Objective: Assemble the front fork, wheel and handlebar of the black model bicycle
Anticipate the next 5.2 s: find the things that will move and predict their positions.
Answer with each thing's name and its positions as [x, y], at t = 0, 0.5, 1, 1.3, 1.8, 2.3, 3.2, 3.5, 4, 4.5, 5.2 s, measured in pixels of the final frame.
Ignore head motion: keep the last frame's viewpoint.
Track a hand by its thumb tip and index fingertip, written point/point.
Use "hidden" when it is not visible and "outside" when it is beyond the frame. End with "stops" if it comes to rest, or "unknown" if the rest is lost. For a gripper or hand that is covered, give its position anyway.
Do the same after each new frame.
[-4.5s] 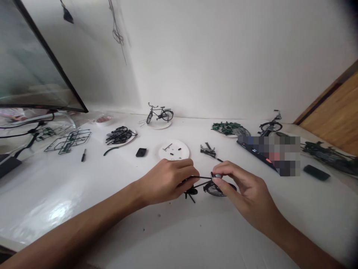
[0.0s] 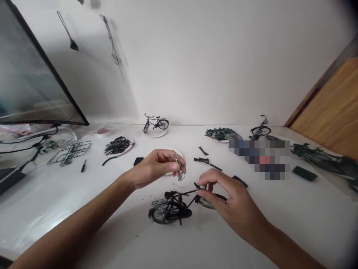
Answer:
black model bicycle: [183, 205] [176, 206] [177, 210] [178, 209] [180, 215] [182, 219] [181, 225] [180, 223] [182, 226] [181, 217] [190, 190]
silver model handlebar: [179, 167] [187, 189] [183, 199] [183, 197] [188, 193] [184, 189] [190, 197] [188, 190] [188, 191] [190, 186] [198, 182]
left hand: [181, 168]/[185, 167] [190, 185]/[191, 189] [186, 195]/[182, 197] [183, 190]/[184, 184] [189, 183]/[189, 183] [189, 180]/[187, 179] [197, 182]/[194, 188] [195, 177]/[195, 185] [194, 177]/[198, 189] [187, 166]/[191, 175] [192, 184]/[190, 188]
right hand: [197, 188]/[199, 187] [192, 198]/[190, 198] [194, 209]/[185, 205] [194, 203]/[187, 200] [192, 196]/[189, 204] [192, 194]/[189, 204] [190, 198]/[185, 202] [190, 194]/[184, 197] [189, 194]/[185, 199] [191, 188]/[189, 194] [202, 187]/[203, 191]

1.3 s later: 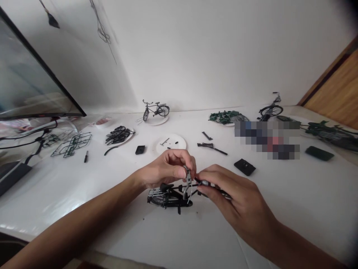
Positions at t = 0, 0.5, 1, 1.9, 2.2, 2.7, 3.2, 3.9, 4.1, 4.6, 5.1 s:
black model bicycle: [183, 194] [185, 200] [188, 204] [187, 209] [186, 208] [188, 210] [186, 201] [195, 175] [194, 175] [199, 174] [197, 175]
silver model handlebar: [188, 182] [193, 178] [189, 174] [197, 182] [194, 175] [194, 176] [195, 171] [203, 167] [204, 167] [208, 166] [208, 167]
left hand: [188, 175]/[188, 169] [194, 167]/[194, 168] [194, 164]/[191, 164] [203, 166]/[200, 173] [200, 161]/[200, 170] [200, 161]/[204, 174] [191, 150]/[196, 160] [197, 168]/[195, 173] [200, 173]/[198, 162] [200, 170]/[207, 162] [198, 168]/[206, 163]
right hand: [201, 188]/[193, 184] [198, 180]/[195, 189] [198, 179]/[194, 188] [196, 182]/[190, 187] [195, 179]/[189, 182] [195, 179]/[190, 184] [197, 173]/[194, 179] [209, 171]/[210, 175] [208, 170]/[207, 173] [209, 168]/[206, 171] [207, 169]/[210, 175]

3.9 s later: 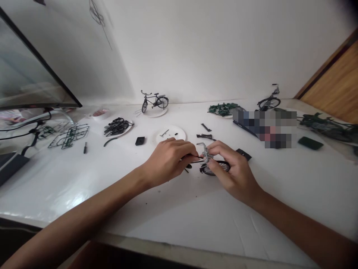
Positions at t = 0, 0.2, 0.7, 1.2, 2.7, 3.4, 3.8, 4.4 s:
black model bicycle: [196, 162] [195, 162] [200, 161] [198, 162] [195, 153] [191, 155] [191, 155] [190, 143]
silver model handlebar: [205, 153] [206, 153] [209, 153] [209, 153] [197, 133] [201, 138] [201, 137] [198, 123]
left hand: [198, 156]/[196, 160] [201, 160]/[199, 150] [201, 157]/[208, 150] [199, 155]/[206, 151] [188, 146]/[189, 147] [187, 148]/[188, 147] [177, 143]/[180, 144] [175, 140]/[173, 143]
right hand: [209, 158]/[211, 162] [209, 157]/[207, 160] [209, 155]/[207, 158] [208, 156]/[211, 162] [216, 143]/[210, 149] [211, 151]/[208, 150] [213, 152]/[208, 151] [230, 140]/[225, 134]

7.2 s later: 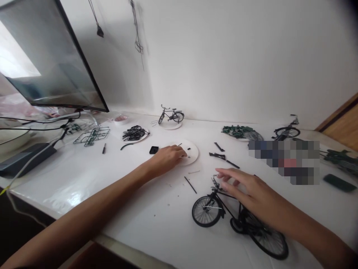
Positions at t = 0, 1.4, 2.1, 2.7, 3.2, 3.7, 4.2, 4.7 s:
black model bicycle: [235, 217] [212, 189] [190, 196] [191, 198] [190, 202] [190, 207] [190, 208] [189, 213]
silver model handlebar: [216, 184] [237, 181] [209, 200] [211, 202] [210, 210] [212, 219] [213, 218] [213, 227]
small black handlebar grip: [183, 156] [203, 162] [213, 183] [215, 190] [216, 194] hidden hidden hidden
left hand: [184, 157]/[187, 157] [203, 167]/[204, 166] [213, 184]/[217, 181] [212, 188]/[220, 185] [209, 197]/[223, 198] [214, 207]/[224, 212] [218, 211]/[222, 210] [220, 218]/[226, 218]
right hand: [222, 182]/[214, 170] [241, 167]/[241, 165] [217, 195]/[224, 189] [216, 202]/[226, 191] [214, 206]/[218, 191] [214, 217]/[209, 204] [216, 214]/[213, 204] [217, 225]/[218, 211]

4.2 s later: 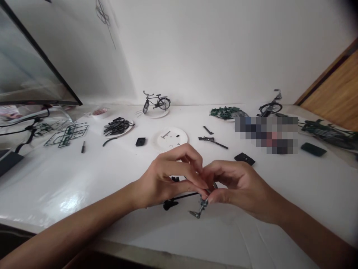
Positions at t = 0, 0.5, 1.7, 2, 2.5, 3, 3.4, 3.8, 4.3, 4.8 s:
black model bicycle: [179, 197] [179, 202] [185, 193] [187, 193] [191, 190] [191, 189] [196, 176] [198, 172] [197, 168] [192, 171]
silver model handlebar: [203, 203] [204, 212] [202, 202] [202, 201] [200, 202] [221, 187] [223, 176] [220, 171] [221, 164] [216, 160]
small black handlebar grip: hidden hidden hidden hidden hidden [229, 172] [231, 161] [227, 156] [225, 152] [222, 150]
small black handlebar grip: [178, 135] [178, 135] [178, 135] [178, 135] [178, 135] [178, 135] [178, 135] [178, 135] [182, 132] [209, 158]
left hand: [208, 196]/[211, 195] [210, 202]/[216, 202] [206, 183]/[206, 191] [203, 181]/[199, 187] [202, 191]/[206, 192] [177, 161]/[182, 160] [168, 147]/[174, 146] [159, 135]/[163, 136] [181, 134]/[182, 135] [209, 161]/[209, 158]
right hand: [207, 199]/[203, 189] [208, 209]/[208, 195] [204, 198]/[203, 187] [208, 200]/[199, 185] [207, 198]/[209, 189] [224, 181]/[227, 173] [226, 164]/[227, 159] [224, 160]/[221, 158] [224, 156]/[220, 156] [222, 149]/[222, 154]

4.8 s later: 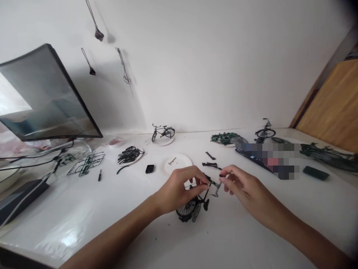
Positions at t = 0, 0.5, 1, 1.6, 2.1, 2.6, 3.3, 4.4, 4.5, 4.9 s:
black model bicycle: [197, 198] [199, 201] [203, 204] [205, 204] [208, 201] [209, 203] [206, 198] [209, 202] [208, 202] [204, 209]
silver model handlebar: [217, 186] [219, 186] [217, 178] [218, 176] [220, 177] [221, 178] [222, 178] [222, 178] [222, 179] [220, 181]
small black handlebar grip: [209, 185] [215, 192] [212, 185] [213, 185] [214, 185] [214, 188] [213, 189] [213, 190] [213, 190] hidden
left hand: [209, 187]/[209, 185] [214, 196]/[217, 194] [211, 187]/[212, 187] [211, 191]/[222, 185] [213, 186]/[212, 182] [214, 188]/[214, 185] [213, 190]/[214, 188] [212, 189]/[214, 187] [211, 189]/[209, 179] [203, 191]/[213, 192]
right hand: [221, 176]/[222, 180] [220, 176]/[219, 175] [218, 182]/[214, 173] [219, 183]/[213, 172] [223, 180]/[219, 176] [222, 183]/[220, 177] [218, 184]/[221, 177] [220, 186]/[225, 181] stops

